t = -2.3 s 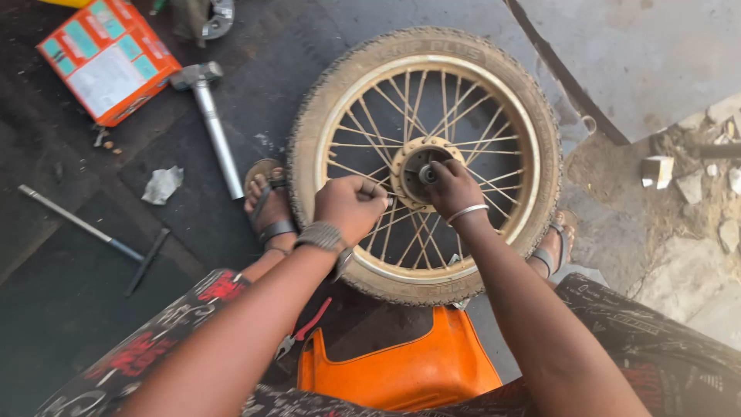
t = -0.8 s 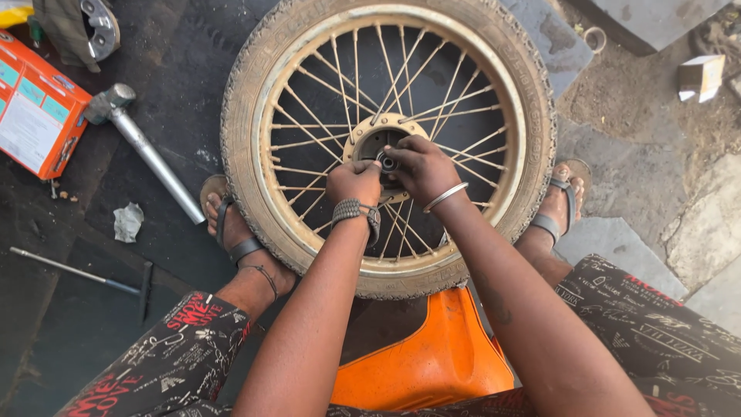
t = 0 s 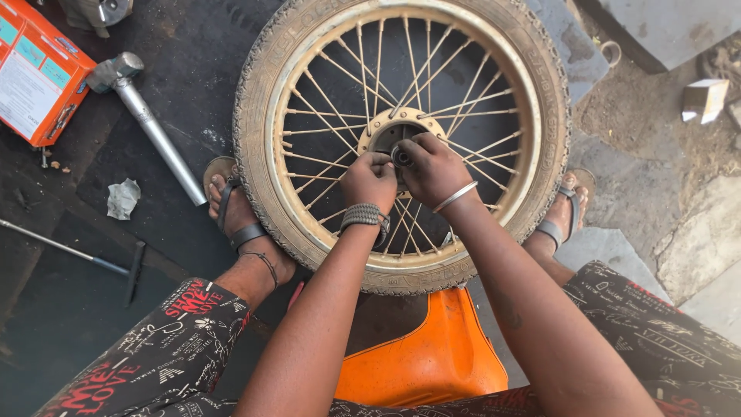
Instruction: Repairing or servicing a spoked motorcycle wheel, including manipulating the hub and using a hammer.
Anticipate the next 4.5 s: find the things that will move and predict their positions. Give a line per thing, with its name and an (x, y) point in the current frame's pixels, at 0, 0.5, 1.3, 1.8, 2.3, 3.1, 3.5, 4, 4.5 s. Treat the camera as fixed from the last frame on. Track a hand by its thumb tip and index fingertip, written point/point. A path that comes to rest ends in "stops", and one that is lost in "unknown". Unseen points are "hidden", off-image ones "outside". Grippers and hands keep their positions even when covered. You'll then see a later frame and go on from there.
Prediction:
left hand: (390, 166)/(389, 164) (387, 163)/(387, 158) (393, 164)/(391, 161) (396, 164)/(393, 164) (398, 164)/(394, 165) (390, 154)/(378, 144) (393, 160)/(377, 138) (404, 166)/(406, 165) (403, 165)/(405, 161)
right hand: (404, 169)/(402, 144) (399, 167)/(395, 147) (409, 171)/(401, 147) (404, 171)/(401, 150) (410, 167)/(404, 148) (417, 174)/(405, 150) (410, 171)/(408, 151) (411, 167)/(415, 152) (415, 164)/(419, 151)

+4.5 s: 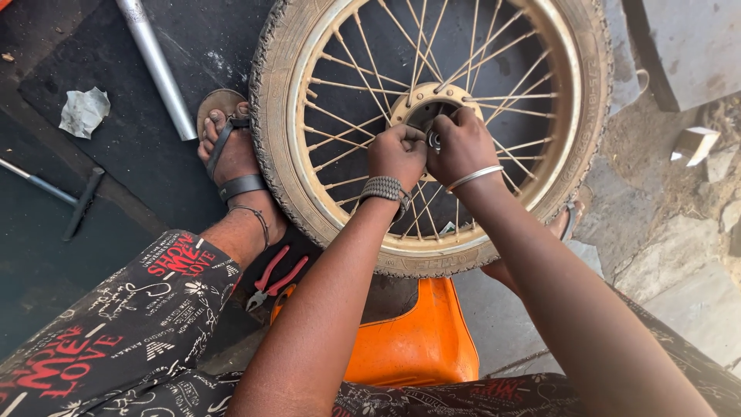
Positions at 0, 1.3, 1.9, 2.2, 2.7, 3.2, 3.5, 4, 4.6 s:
left hand: (421, 143)/(422, 140) (427, 139)/(423, 140) (427, 133)/(421, 143) (429, 132)/(422, 145) (425, 133)/(417, 152) (422, 139)/(423, 127) (432, 150)/(425, 129) (432, 147)/(418, 125) (446, 148)/(421, 136)
right hand: (432, 145)/(440, 131) (431, 152)/(433, 125) (429, 157)/(432, 125) (432, 157)/(435, 124) (435, 152)/(433, 126) (442, 145)/(434, 118) (442, 145)/(435, 121) (445, 127)/(449, 114) (446, 130)/(452, 127)

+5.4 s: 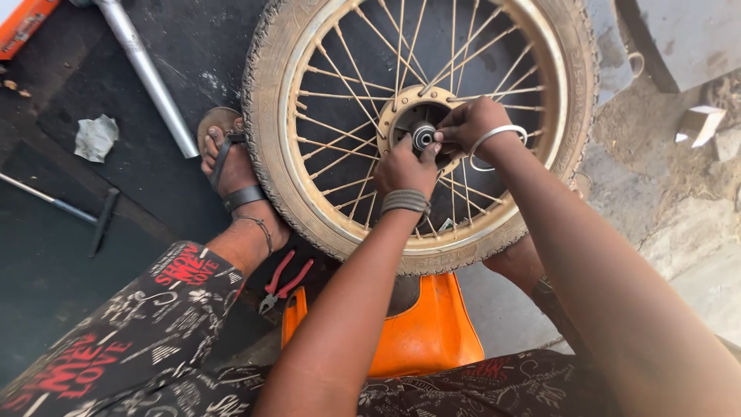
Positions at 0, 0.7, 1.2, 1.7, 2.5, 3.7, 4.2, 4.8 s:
steel hammer with metal handle: (141, 64) (143, 54) (263, 19) (515, 185) (471, 198) (479, 193) (465, 195) (478, 184)
small steel wheel bearing: (425, 138) (432, 134) (433, 132) (433, 132) (432, 136) (440, 141) stops
left hand: (439, 147)/(419, 151) (196, 118)/(167, 128) (323, 93)/(318, 116) (426, 154)/(414, 148) (433, 140)/(420, 144) (423, 149)/(415, 139) (382, 124)/(386, 125) (384, 129)/(386, 128)
right hand: (437, 135)/(441, 134) (446, 137)/(462, 135) (437, 87)/(436, 88) (494, 164)/(505, 155) (454, 185)/(470, 170) (462, 186)/(481, 158) (455, 193)/(471, 170) (467, 175)/(481, 146)

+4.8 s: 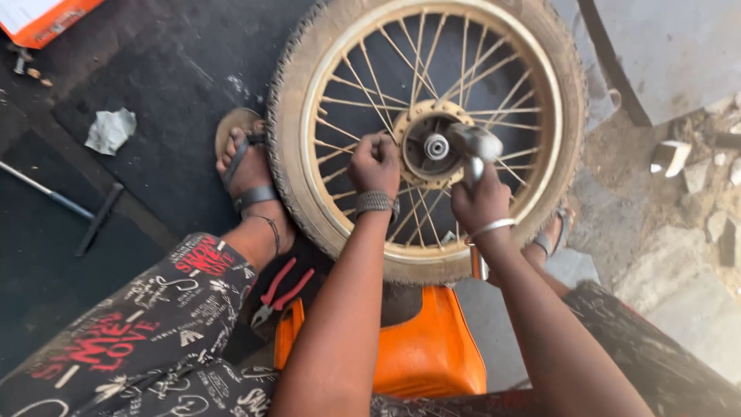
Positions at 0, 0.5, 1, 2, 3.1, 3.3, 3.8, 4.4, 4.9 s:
steel hammer with metal handle: (476, 189) (469, 191) (469, 185) (486, 199) (463, 197) (464, 206) (467, 220) (473, 190) (458, 202)
right hand: (463, 183)/(475, 158) (458, 189)/(472, 177) (455, 180)/(467, 166) (472, 189)/(492, 173) (448, 196)/(470, 171) (453, 201)/(478, 171) (461, 212)/(477, 193) (460, 188)/(492, 161) (449, 202)/(462, 174)

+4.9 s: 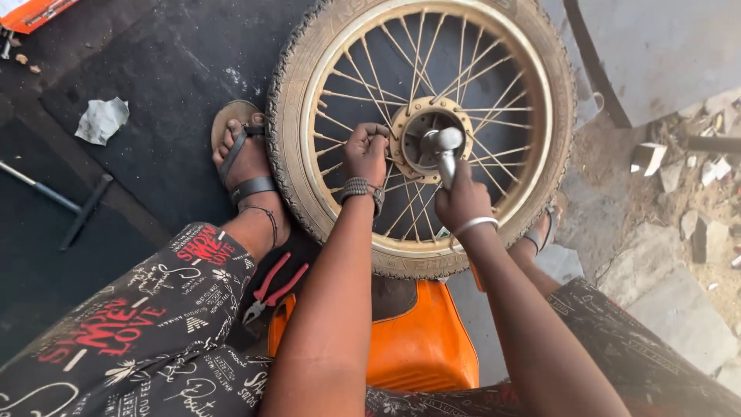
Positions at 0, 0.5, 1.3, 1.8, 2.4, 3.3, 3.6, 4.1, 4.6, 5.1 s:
steel hammer with metal handle: (455, 191) (465, 196) (459, 181) (481, 200) (590, 262) (450, 197) (453, 197) (462, 203) (458, 208) (439, 189)
left hand: (381, 135)/(386, 132) (407, 138)/(391, 129) (391, 137)/(400, 129) (415, 145)/(398, 133) (409, 147)/(399, 131) (383, 131)/(397, 132) (384, 132)/(400, 133) (396, 134)/(401, 133) (420, 142)/(397, 130) (389, 130)/(400, 131)
right hand: (446, 191)/(458, 163) (456, 191)/(477, 163) (452, 182)/(466, 165) (469, 194)/(484, 174) (563, 241)/(568, 234) (435, 192)/(452, 170) (438, 190)/(454, 177) (448, 195)/(464, 188) (446, 198)/(461, 190) (430, 193)/(445, 176)

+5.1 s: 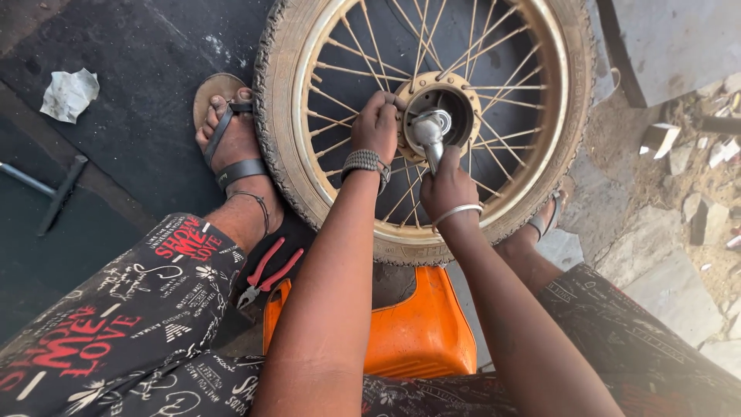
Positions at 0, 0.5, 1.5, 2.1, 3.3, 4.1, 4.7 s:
steel hammer with metal handle: (440, 171) (442, 205) (448, 189) (452, 178) (488, 212) stops
left hand: (388, 106)/(400, 108) (406, 115)/(401, 113) (404, 113)/(401, 114) (406, 122)/(399, 109) (444, 127)/(390, 107) (413, 115)/(392, 109) (421, 140)/(414, 119)
right hand: (430, 176)/(447, 158) (433, 205)/(447, 183) (437, 184)/(454, 166) (442, 175)/(461, 156) (478, 196)/(487, 190) (477, 196)/(488, 186) (476, 196)/(491, 184)

